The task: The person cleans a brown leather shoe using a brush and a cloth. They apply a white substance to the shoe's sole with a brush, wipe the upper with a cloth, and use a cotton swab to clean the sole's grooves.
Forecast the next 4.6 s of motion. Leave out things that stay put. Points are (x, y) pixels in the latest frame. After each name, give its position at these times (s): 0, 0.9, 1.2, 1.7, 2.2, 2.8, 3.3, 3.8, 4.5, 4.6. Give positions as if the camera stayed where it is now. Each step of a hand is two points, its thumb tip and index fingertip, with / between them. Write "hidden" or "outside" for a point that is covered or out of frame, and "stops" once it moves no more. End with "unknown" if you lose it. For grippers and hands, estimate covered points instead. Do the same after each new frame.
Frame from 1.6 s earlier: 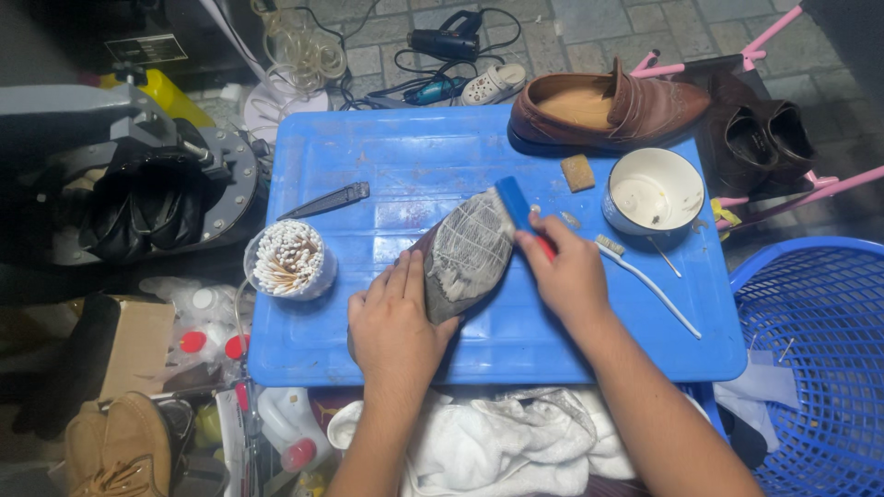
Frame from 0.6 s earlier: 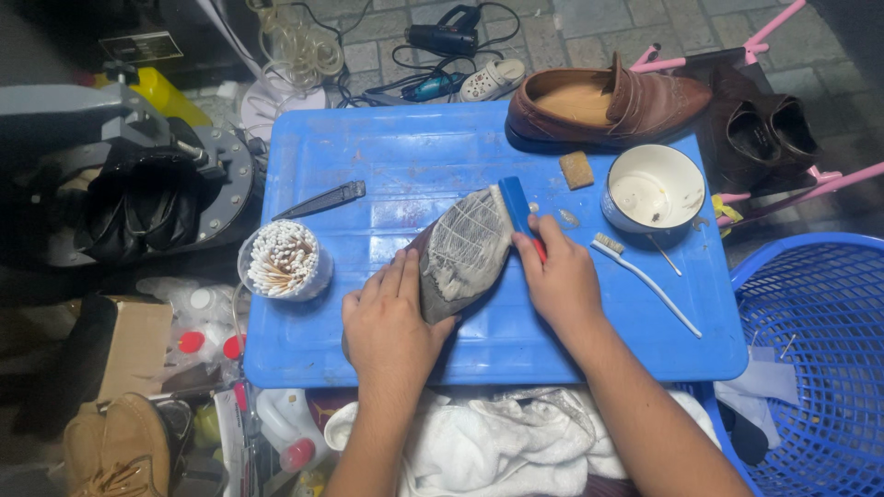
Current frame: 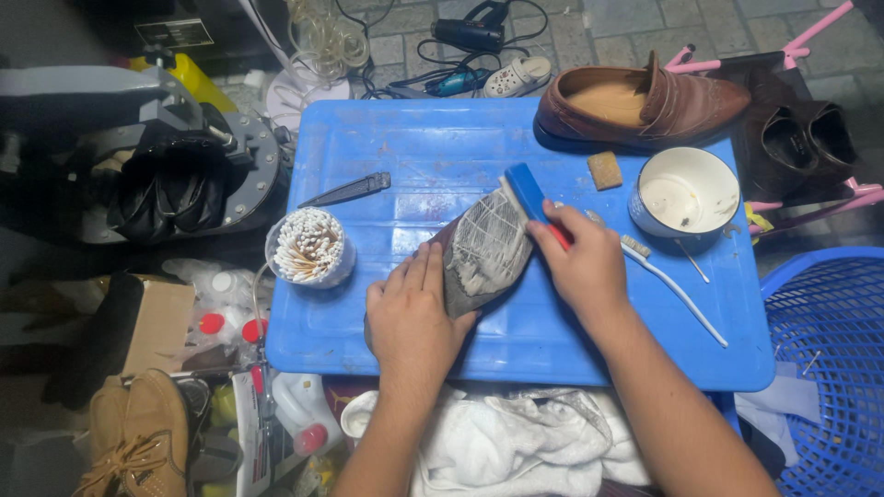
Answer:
blue and red scrub brush: (546, 218) (531, 302) (511, 241) (552, 232) (542, 308) (551, 220) (547, 255) (555, 290) (551, 275) (552, 238)
left hand: (473, 319)/(432, 243) (473, 316)/(432, 243) (476, 315)/(434, 241) (475, 318)/(433, 244) (472, 319)/(435, 243) (482, 329)/(443, 259) stops
right hand: (531, 228)/(544, 210) (520, 310)/(528, 283) (502, 257)/(510, 233) (547, 239)/(553, 221) (535, 324)/(543, 296) (540, 225)/(552, 200) (536, 257)/(551, 232) (541, 298)/(556, 271) (538, 281)/(547, 259) (540, 237)/(547, 221)

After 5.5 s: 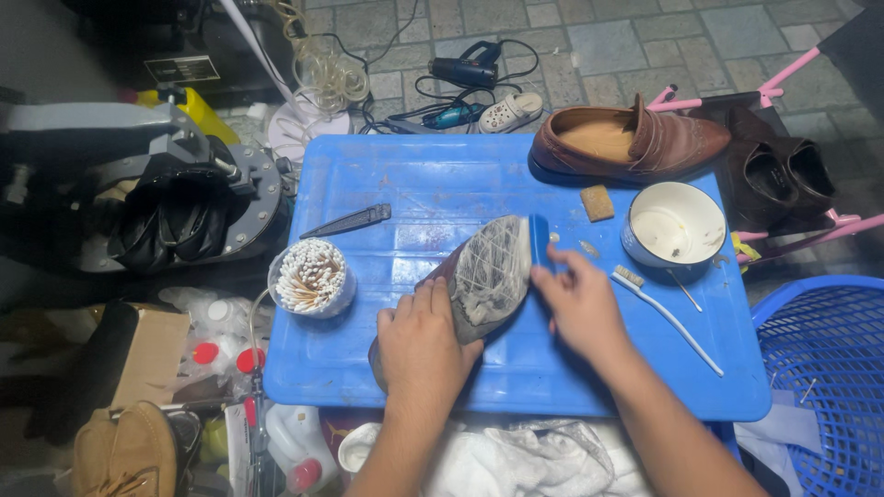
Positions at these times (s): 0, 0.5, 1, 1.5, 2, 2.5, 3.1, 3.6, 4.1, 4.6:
blue and red scrub brush: (547, 271) (540, 249) (527, 256) (516, 256) (504, 264) (498, 266) (498, 270) (507, 264) (496, 274) (512, 297)
right hand: (534, 275)/(543, 256) (524, 249)/(535, 227) (512, 260)/(526, 234) (500, 254)/(515, 230) (490, 267)/(502, 240) (482, 267)/(496, 238) (485, 274)/(500, 245) (491, 266)/(503, 241) (482, 272)/(495, 241) (499, 298)/(512, 263)

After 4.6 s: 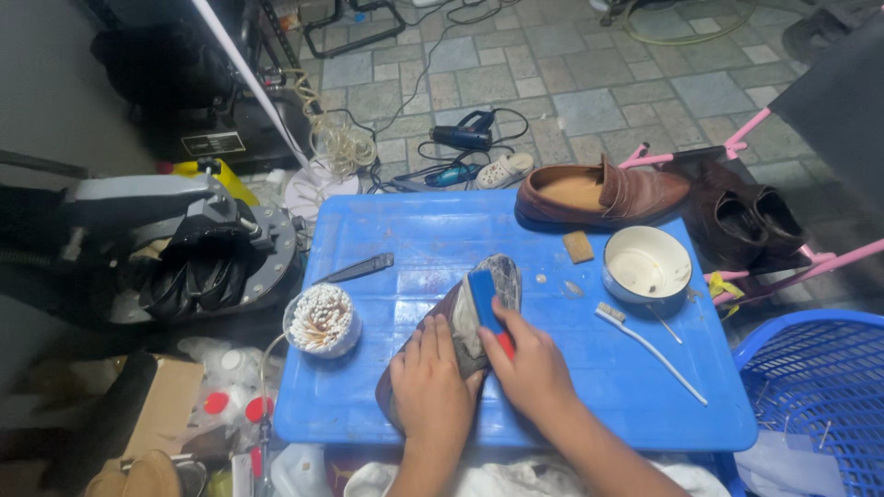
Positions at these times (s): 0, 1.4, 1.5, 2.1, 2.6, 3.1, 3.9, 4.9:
blue and red scrub brush: (496, 330) (503, 319) (511, 360) (518, 369) (520, 361) (527, 292) (513, 332) (511, 278)
right hand: (484, 331)/(495, 299) (492, 328)/(504, 298) (498, 367)/(507, 332) (507, 370)/(518, 336) (510, 362)/(523, 331) (515, 292)/(524, 271) (505, 335)/(517, 306) (501, 279)/(511, 258)

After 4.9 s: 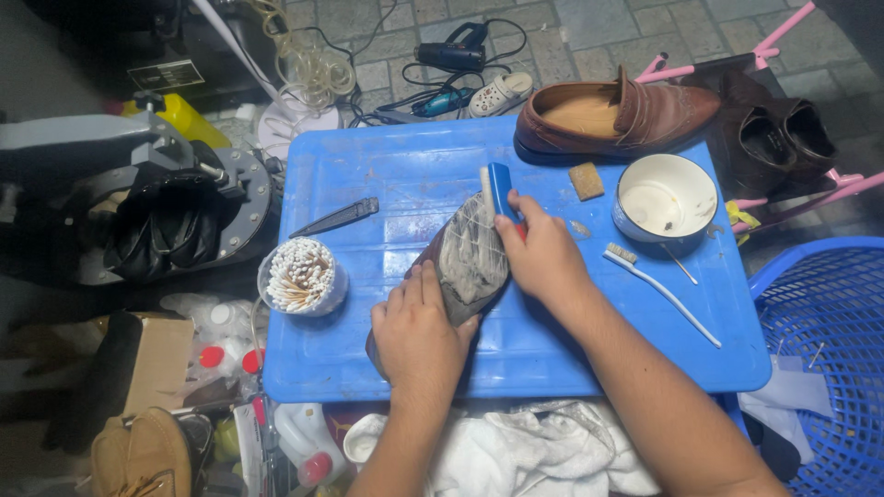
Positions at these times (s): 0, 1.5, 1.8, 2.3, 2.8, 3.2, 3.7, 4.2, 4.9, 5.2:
brown leather shoe with dark grooved sole: (450, 284) (448, 280) (447, 278) (448, 275) (450, 277) (453, 279) (451, 277) (454, 278) (435, 266) (433, 260)
blue and red scrub brush: (512, 221) (476, 281) (499, 320) (514, 290) (497, 313) (493, 244) (491, 280) (530, 282) (583, 248) (595, 245)
white cloth: (522, 447) (522, 447) (522, 447) (522, 447) (522, 447) (522, 447) (522, 447) (522, 447) (522, 447) (548, 443)
left hand: (474, 325)/(424, 264) (469, 326)/(421, 260) (470, 321)/(419, 259) (469, 321)/(422, 257) (472, 322)/(421, 259) (473, 325)/(426, 262) (474, 325)/(425, 261) (473, 327)/(426, 263) (441, 315)/(408, 241) (440, 311)/(394, 243)
right hand: (501, 223)/(513, 198) (470, 292)/(474, 254) (497, 332)/(504, 292) (507, 304)/(518, 271) (495, 329)/(502, 289) (480, 247)/(489, 216) (485, 300)/(487, 265) (514, 292)/(521, 263) (552, 304)/(563, 276) (443, 490)/(421, 464)

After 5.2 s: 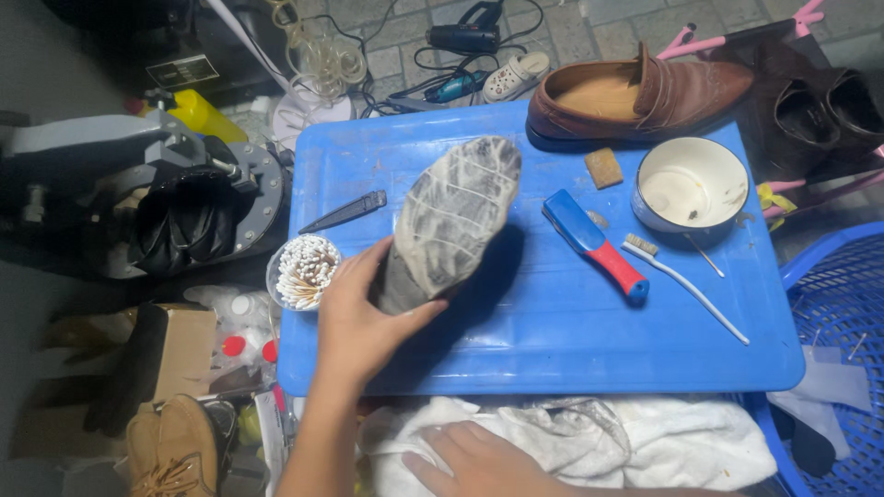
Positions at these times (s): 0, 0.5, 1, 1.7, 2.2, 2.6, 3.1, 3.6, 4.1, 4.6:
brown leather shoe with dark grooved sole: (431, 255) (429, 263) (434, 263) (423, 292) (416, 284) (416, 285) (412, 284) (418, 290) (412, 304) (415, 273)
white cloth: (552, 442) (551, 433) (648, 333) (549, 333) (518, 357) (516, 349) (512, 351) (512, 357) (515, 360) (515, 352)
left hand: (439, 308)/(391, 239) (416, 299)/(413, 251) (441, 329)/(390, 259) (432, 353)/(401, 278) (423, 322)/(418, 271) (431, 343)/(413, 268) (438, 347)/(410, 276) (435, 348)/(417, 291) (421, 361)/(387, 297) (430, 336)/(385, 274)
right hand: (448, 484)/(426, 458) (605, 400)/(586, 377) (637, 231)/(651, 199) (526, 270)/(532, 209) (454, 334)/(452, 275) (534, 275)/(519, 259) (454, 261)/(475, 236) (457, 281)/(462, 240) (541, 293)/(537, 284) (464, 261)/(476, 231)

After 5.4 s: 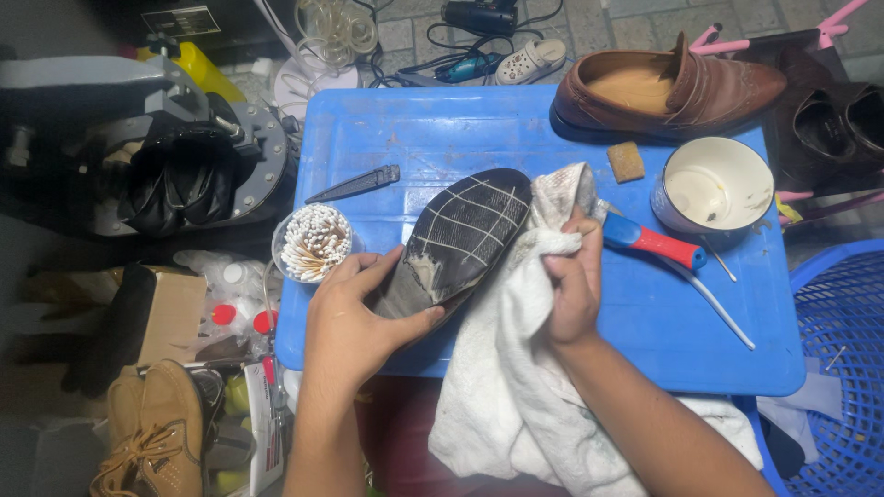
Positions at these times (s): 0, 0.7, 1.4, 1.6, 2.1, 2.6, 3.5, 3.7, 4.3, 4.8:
brown leather shoe with dark grooved sole: (437, 266) (428, 254) (429, 261) (435, 259) (447, 266) (436, 260) (443, 264) (438, 262) (428, 298) (407, 303)
white cloth: (528, 345) (510, 382) (505, 363) (505, 369) (514, 382) (507, 359) (515, 379) (514, 370) (530, 360) (530, 378)
left hand: (436, 316)/(397, 250) (437, 298)/(391, 244) (428, 305)/(418, 246) (442, 302)/(418, 261) (464, 310)/(412, 236) (444, 304)/(413, 234) (455, 295)/(415, 236) (446, 300)/(413, 237) (426, 350)/(401, 281) (408, 351)/(362, 289)
right hand: (555, 262)/(565, 238) (495, 334)/(502, 302) (476, 292)/(466, 267) (479, 309)/(465, 287) (525, 333)/(526, 318) (469, 277)/(468, 249) (483, 321)/(495, 294) (473, 312)/(464, 287) (544, 264)/(551, 238) (505, 337)/(512, 279)

